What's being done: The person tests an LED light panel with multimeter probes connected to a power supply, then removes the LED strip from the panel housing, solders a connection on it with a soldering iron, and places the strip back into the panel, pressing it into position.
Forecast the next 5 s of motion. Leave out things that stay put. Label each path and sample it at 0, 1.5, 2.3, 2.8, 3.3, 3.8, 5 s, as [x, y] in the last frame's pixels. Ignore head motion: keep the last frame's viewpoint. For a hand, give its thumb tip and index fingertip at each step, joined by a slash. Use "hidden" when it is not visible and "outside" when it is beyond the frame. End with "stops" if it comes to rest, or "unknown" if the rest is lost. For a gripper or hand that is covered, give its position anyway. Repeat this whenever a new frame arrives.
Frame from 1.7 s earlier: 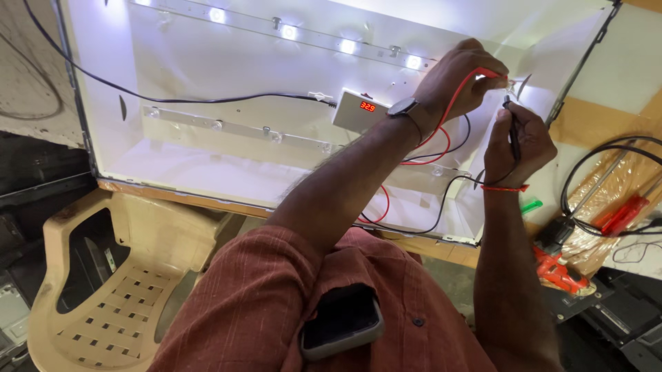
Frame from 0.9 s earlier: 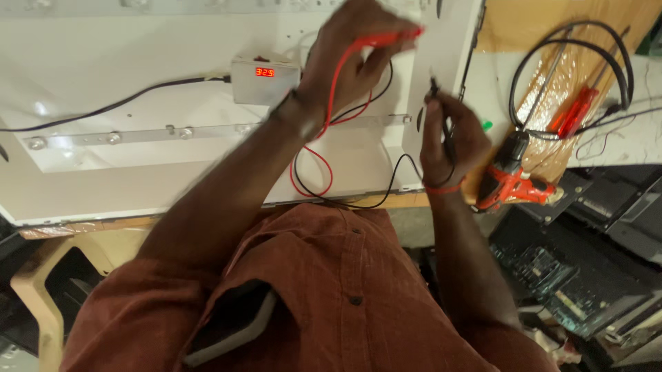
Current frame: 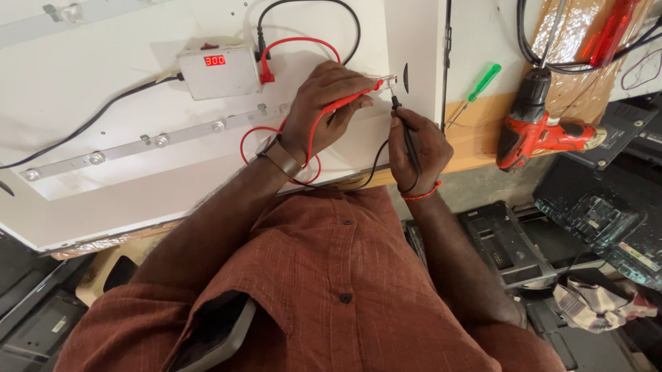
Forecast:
white LED tester box with red display: [219, 72] [219, 72] [211, 53] [88, 141] outside outside outside
red test probe with lead: [354, 96] [349, 89] [185, 44] [48, 147] outside outside outside
black test probe with lead: [405, 132] [399, 125] [390, 117] [385, 212] [246, 332] outside outside
left hand: [370, 102]/[372, 82] [364, 93]/[368, 73] [193, 80]/[187, 32] [86, 161]/[19, 135] outside outside outside
right hand: [397, 118]/[402, 108] [389, 110]/[394, 101] [374, 117]/[369, 107] [369, 215]/[368, 191] [209, 352]/[199, 331] outside outside

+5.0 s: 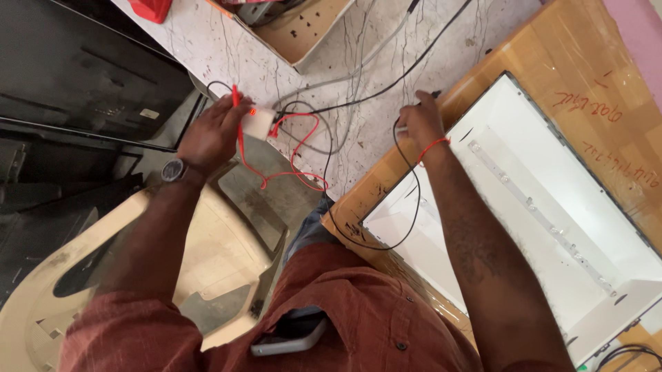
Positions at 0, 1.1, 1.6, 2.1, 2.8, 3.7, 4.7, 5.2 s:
white LED tester box with red display: [258, 121] outside outside hidden hidden hidden hidden hidden
red test probe with lead: [238, 116] [226, 4] [271, 16] hidden hidden hidden hidden hidden
black test probe with lead: [422, 103] [358, 119] [358, 119] [358, 119] [358, 119] [358, 119] hidden hidden
long white LED strip: [487, 271] [487, 271] [487, 271] [487, 271] [487, 271] [469, 264] [469, 262] [458, 253]
left hand: [237, 123]/[248, 103] [218, 17]/outside [245, 35]/outside [333, 187]/[339, 171] [441, 252]/[460, 233] [433, 238]/[440, 232] [448, 249]/[450, 234] [409, 225]/[424, 197]
right hand: [399, 110]/[412, 87] [321, 199]/[309, 189] [398, 252]/[382, 234] [451, 328]/[443, 308] [518, 335]/[528, 329] [515, 319]/[527, 316] [518, 317]/[525, 317] [520, 320]/[527, 319]

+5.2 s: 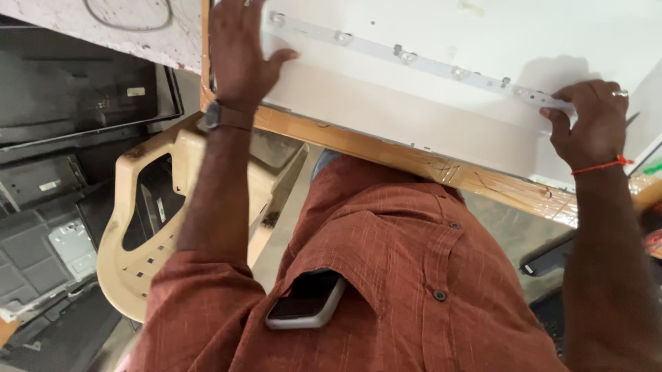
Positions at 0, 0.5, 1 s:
long white LED strip: [434, 66] [428, 60] [385, 31]
left hand: [294, 52]/outside [285, 46]/[277, 8] [277, 11]/outside
right hand: [556, 118]/[564, 112] [494, 75]/[493, 56] outside

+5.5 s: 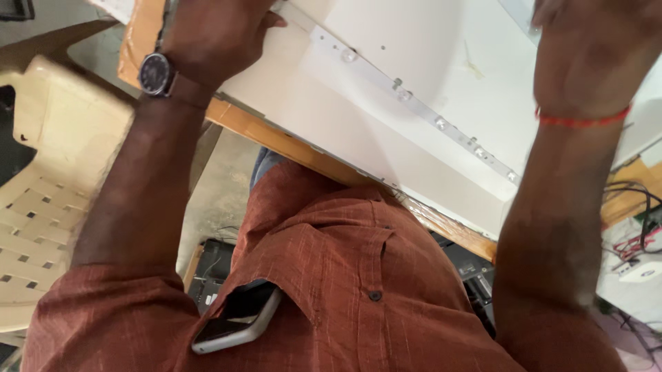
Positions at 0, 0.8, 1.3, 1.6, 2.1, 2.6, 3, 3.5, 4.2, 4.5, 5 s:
long white LED strip: [391, 87] [406, 98] [401, 98] [397, 96] [390, 95] [385, 93] stops
left hand: [277, 26]/[270, 4] [349, 100]/[342, 57] [364, 89]/[354, 61] [357, 86]/[348, 60] [344, 86]/[335, 56] [341, 82]/[330, 52] [342, 79]/[330, 50] stops
right hand: outside [440, 114]/[423, 103] [432, 107]/[426, 105] [427, 106]/[425, 105] [419, 106]/[421, 99] [416, 105]/[420, 93] [412, 101]/[419, 98] [411, 102]/[414, 100] [413, 103]/[418, 97] [413, 103]/[419, 84] [416, 101]/[420, 91]

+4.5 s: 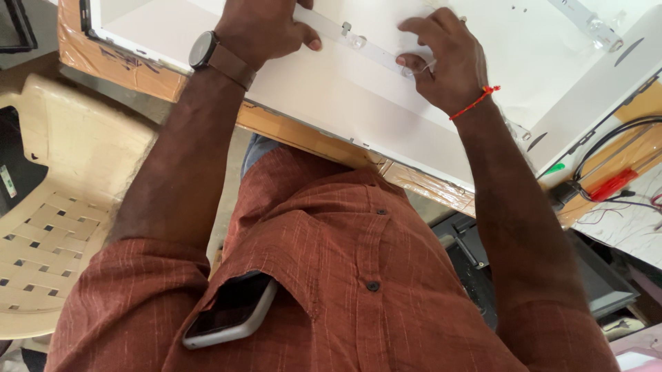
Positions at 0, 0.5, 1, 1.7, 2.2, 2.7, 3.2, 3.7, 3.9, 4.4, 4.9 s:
long white LED strip: [367, 48] [369, 48] [369, 48] [368, 44] [372, 44] [371, 46] [370, 47] [369, 50] [365, 52] [357, 75] [366, 66]
thin clear tape strip: [423, 66] [424, 64] [423, 65] [424, 62] [429, 62] hidden hidden hidden [424, 152] [515, 203] [498, 222]
left hand: [321, 44]/[302, 9] [322, 43]/[304, 11] [321, 43]/[304, 11] [321, 38]/[305, 7] [325, 41]/[306, 6] [326, 42]/[306, 9] [327, 42]/[307, 9] [321, 43]/[303, 12] [319, 47]/[301, 16] [309, 78]/[294, 52] [360, 93]/[352, 54]
right hand: [404, 61]/[407, 36] [407, 58]/[409, 45] [403, 57]/[418, 52] [405, 54]/[410, 38] [409, 52]/[414, 31] [421, 46]/[414, 44] [424, 70]/[415, 71] [411, 111]/[402, 113] [418, 155]/[413, 147] [493, 192]/[499, 202] [479, 203]/[498, 188]

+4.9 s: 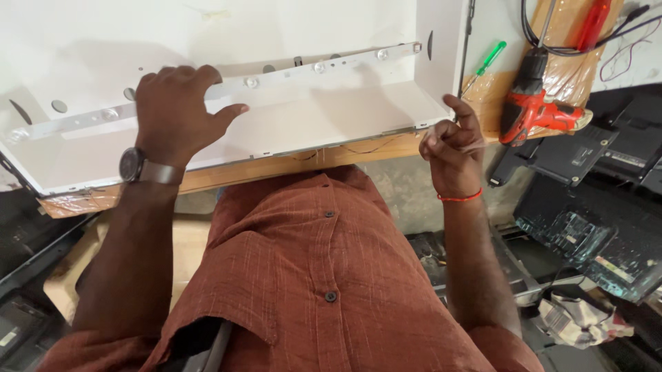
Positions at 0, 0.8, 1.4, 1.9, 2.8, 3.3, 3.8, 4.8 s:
thin clear tape strip: [465, 148] hidden hidden [429, 49] [431, 46] hidden hidden hidden
left hand: [244, 111]/[213, 86] [325, 90]/[309, 58] [333, 97]/[327, 49] [338, 91]/[331, 48] [332, 81]/[331, 46] [336, 77]/[334, 45] [336, 75]/[332, 44] [324, 77]/[319, 49]
right hand: [432, 139]/[444, 112] [437, 134]/[436, 121] [415, 43]/[403, 37] [423, 38]/[414, 38] [420, 38]/[414, 32] [425, 30]/[422, 29] [428, 42]/[432, 33] [425, 47]/[423, 51]

